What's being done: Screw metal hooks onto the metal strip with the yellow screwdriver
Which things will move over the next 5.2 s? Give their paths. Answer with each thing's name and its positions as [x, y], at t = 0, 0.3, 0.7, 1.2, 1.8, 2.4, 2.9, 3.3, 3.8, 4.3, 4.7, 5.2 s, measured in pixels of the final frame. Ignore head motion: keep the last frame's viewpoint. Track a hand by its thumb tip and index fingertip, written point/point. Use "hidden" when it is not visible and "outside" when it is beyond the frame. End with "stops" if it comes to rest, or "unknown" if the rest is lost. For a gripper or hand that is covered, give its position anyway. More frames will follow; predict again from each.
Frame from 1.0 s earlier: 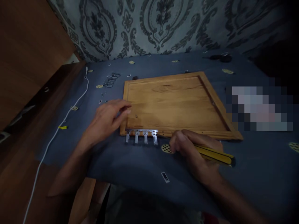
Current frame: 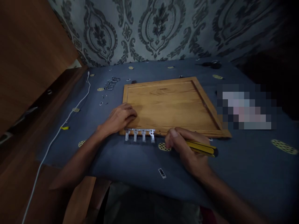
small screw: [136, 113] [137, 111] [138, 109] [154, 125] [153, 128] hidden hidden hidden hidden hidden hidden hidden
left hand: [134, 115]/[135, 117] [135, 116]/[134, 119] [136, 110]/[136, 112] [154, 125]/[153, 126] [153, 128]/[153, 130] [151, 127]/[150, 129] [151, 127]/[150, 130] [153, 128]/[152, 131] [155, 125]/[155, 129] [154, 130]/[152, 130] stops

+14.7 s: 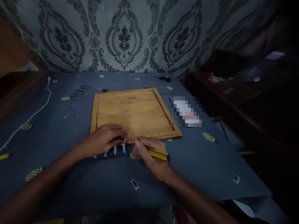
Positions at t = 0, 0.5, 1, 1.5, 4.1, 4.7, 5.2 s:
yellow and black screwdriver: [154, 153] [154, 154] [154, 154] [154, 153] [157, 146] stops
left hand: [123, 140]/[124, 142] [124, 140]/[125, 142] [124, 139]/[124, 142] [120, 133]/[124, 137] [116, 156]/[114, 142] [119, 131]/[121, 132] [121, 138]/[123, 138]

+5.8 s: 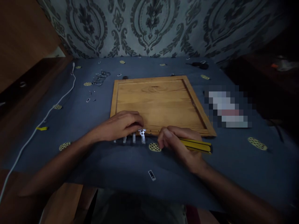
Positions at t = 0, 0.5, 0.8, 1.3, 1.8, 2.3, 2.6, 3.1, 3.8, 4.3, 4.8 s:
yellow and black screwdriver: [188, 143] [188, 143] [188, 143] [188, 144] [188, 144] [188, 144] [189, 143] [188, 144] [188, 144] [188, 144] [197, 138]
left hand: [142, 129]/[142, 130] [143, 130]/[141, 130] [142, 130]/[142, 131] [146, 133]/[141, 129] [145, 145]/[139, 132] [145, 146]/[140, 132] [144, 145]/[140, 132] [146, 147]/[141, 132] [148, 141]/[140, 130] [144, 145]/[139, 133] [144, 145]/[139, 134]
right hand: [161, 127]/[162, 150] [160, 127]/[162, 151] [160, 128]/[162, 150] [161, 128]/[162, 150] [160, 128]/[163, 151] [160, 128]/[163, 151] [160, 128]/[164, 151] [160, 129]/[163, 151] [161, 128]/[162, 150] [159, 128]/[162, 151] [168, 120]/[172, 142]

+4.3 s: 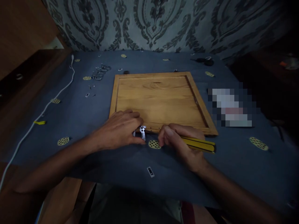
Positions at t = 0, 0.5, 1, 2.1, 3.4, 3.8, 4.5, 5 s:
yellow and black screwdriver: [191, 142] [201, 136] [179, 115] [169, 117] [149, 111] [151, 112] [152, 114] [158, 113]
right hand: [161, 125]/[163, 149] [170, 116]/[173, 140] [159, 109]/[165, 113] [154, 114]/[158, 117] [135, 115]/[144, 109] [138, 116]/[146, 112] [142, 115]/[150, 114] [155, 111]/[153, 106]

